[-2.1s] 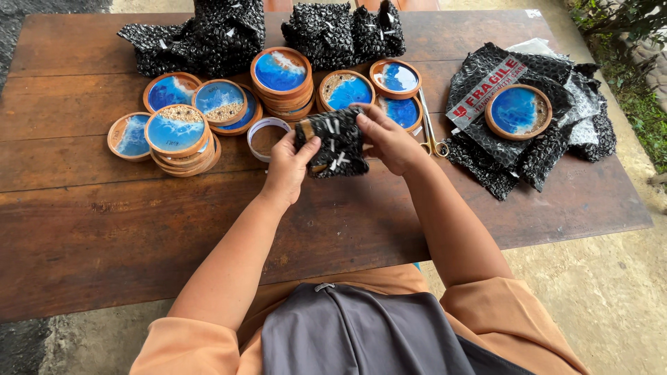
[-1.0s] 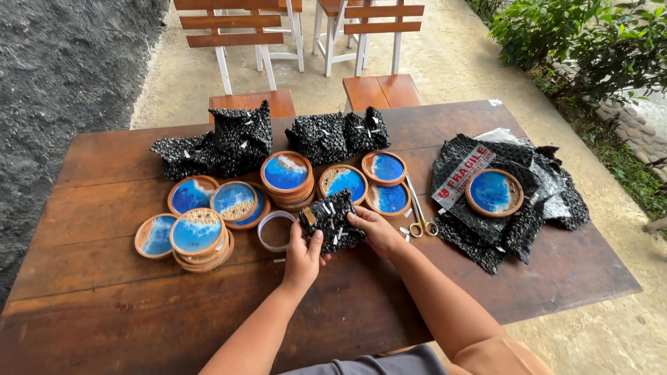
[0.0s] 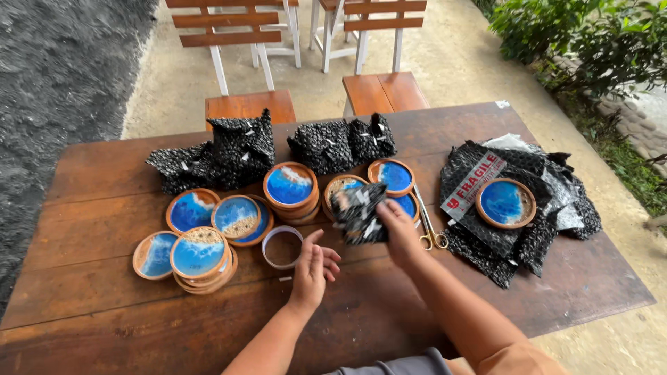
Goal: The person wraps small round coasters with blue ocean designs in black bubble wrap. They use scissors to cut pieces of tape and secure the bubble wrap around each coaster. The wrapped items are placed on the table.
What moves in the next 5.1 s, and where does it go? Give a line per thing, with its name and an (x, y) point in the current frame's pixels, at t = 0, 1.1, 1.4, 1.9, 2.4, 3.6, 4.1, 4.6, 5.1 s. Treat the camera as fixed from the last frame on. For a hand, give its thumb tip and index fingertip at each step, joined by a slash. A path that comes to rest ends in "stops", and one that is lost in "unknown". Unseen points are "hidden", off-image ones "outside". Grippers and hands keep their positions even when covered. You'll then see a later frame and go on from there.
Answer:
coaster wrapped in black bubble wrap: (361, 214) (370, 129) stops
black bubble wrap sheet with FRAGILE label: (488, 198) (488, 198) (488, 198) (492, 184) (489, 171) (412, 248) (363, 283) (342, 280) (345, 280)
round deep blue ocean coaster: (505, 203) (505, 203) (505, 203) (505, 193) (507, 188) (519, 194) (517, 206) stops
left hand: (316, 247)/(322, 233) (336, 254)/(344, 247) (387, 261)/(386, 257) (454, 193)/(437, 192) (470, 173)/(433, 173) (371, 217)/(368, 197) (326, 269)/(335, 239) (302, 274)/(310, 263) (312, 290)/(303, 284)
right hand: (378, 207)/(374, 203) (379, 228)/(378, 205) (456, 192)/(466, 178) (481, 202)/(524, 168) (484, 189)/(531, 167) (490, 193)/(536, 180) (383, 257)/(373, 234) (342, 311)/(327, 269) (331, 312)/(318, 276)

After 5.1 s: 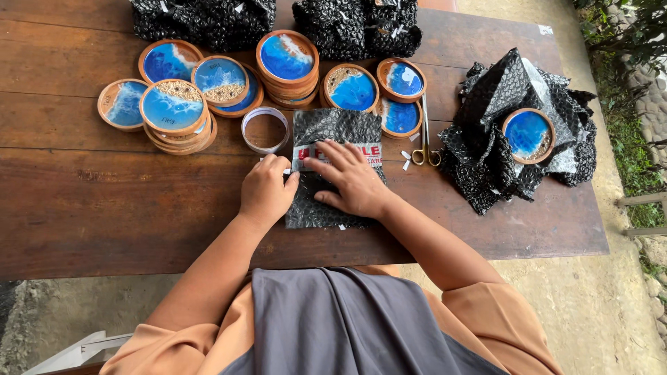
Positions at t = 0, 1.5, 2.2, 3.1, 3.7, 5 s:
black bubble wrap sheet with FRAGILE label: (335, 169) (337, 174) (336, 172) (335, 175) (338, 183) (335, 177)
round blue ocean coaster: (220, 80) (220, 80) (220, 80) (222, 82) (275, 89) (344, 166)
left hand: (297, 177)/(289, 169) (347, 169)/(342, 129) (351, 170)/(346, 141) (346, 174)/(338, 146) (347, 169)/(337, 147) (298, 128)/(320, 134)
right hand: (313, 198)/(306, 160) (346, 158)/(334, 141) (410, 98)/(410, 95) (225, 112)/(206, 49) (263, 125)/(245, 47) (341, 195)/(335, 148)

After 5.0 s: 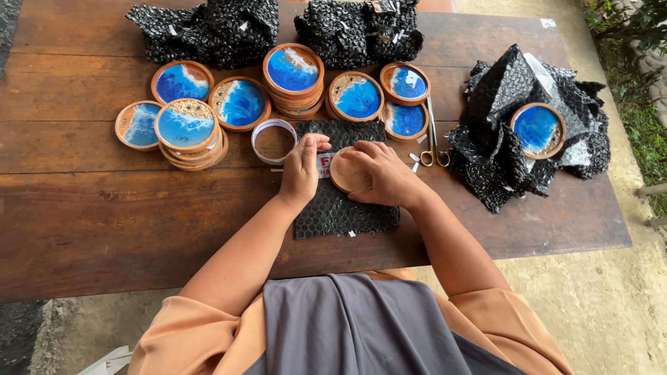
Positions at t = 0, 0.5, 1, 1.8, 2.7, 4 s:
left hand: (307, 137)/(328, 141) (309, 134)/(317, 132) (364, 205)/(352, 138) (358, 197)/(351, 134) (358, 203)/(338, 147) (356, 198)/(361, 172)
right hand: (352, 200)/(343, 154) (339, 204)/(332, 156) (381, 140)/(386, 117) (378, 141)/(382, 137) (357, 173)/(355, 171) (374, 168)/(380, 161)

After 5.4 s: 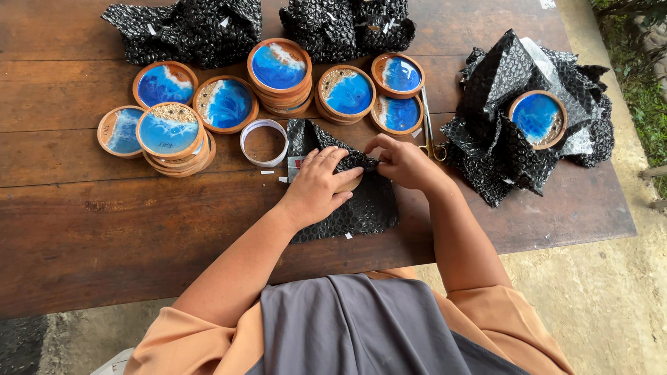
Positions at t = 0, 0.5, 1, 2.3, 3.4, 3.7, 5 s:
black bubble wrap sheet with FRAGILE label: (342, 187) (333, 186) (324, 184) (324, 185) (330, 186) (331, 185) (340, 197)
left hand: (349, 196)/(360, 170) (350, 195)/(356, 174) (354, 186)/(341, 178) (304, 154)/(301, 144) (330, 165)/(323, 169) (307, 145)/(299, 141) (348, 177)/(345, 179)
right hand: (382, 168)/(369, 152) (370, 166)/(363, 160) (357, 165)/(358, 154) (341, 175)/(339, 151) (355, 181)/(342, 153) (355, 181)/(338, 154) (352, 182)/(357, 150)

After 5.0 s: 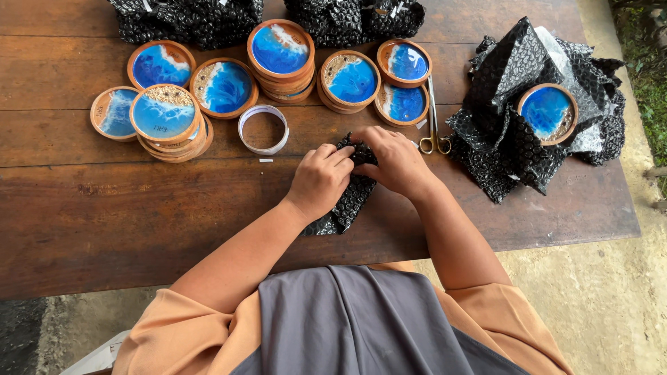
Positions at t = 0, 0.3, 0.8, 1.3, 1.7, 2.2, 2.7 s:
white tape roll: (263, 130) (263, 130) (263, 130) (263, 130) (263, 130) (263, 130) (314, 121)
left hand: (348, 168)/(345, 170) (347, 174)/(343, 168) (339, 158)/(337, 163) (352, 181)/(344, 181) (352, 177)/(348, 176) (347, 163)/(344, 167) (327, 149)/(320, 149)
right hand: (352, 173)/(358, 140) (358, 172)/(366, 158) (362, 171)/(369, 169) (360, 152)/(363, 151) (358, 164)/(363, 159) (359, 173)/(363, 160) (360, 174)/(362, 161)

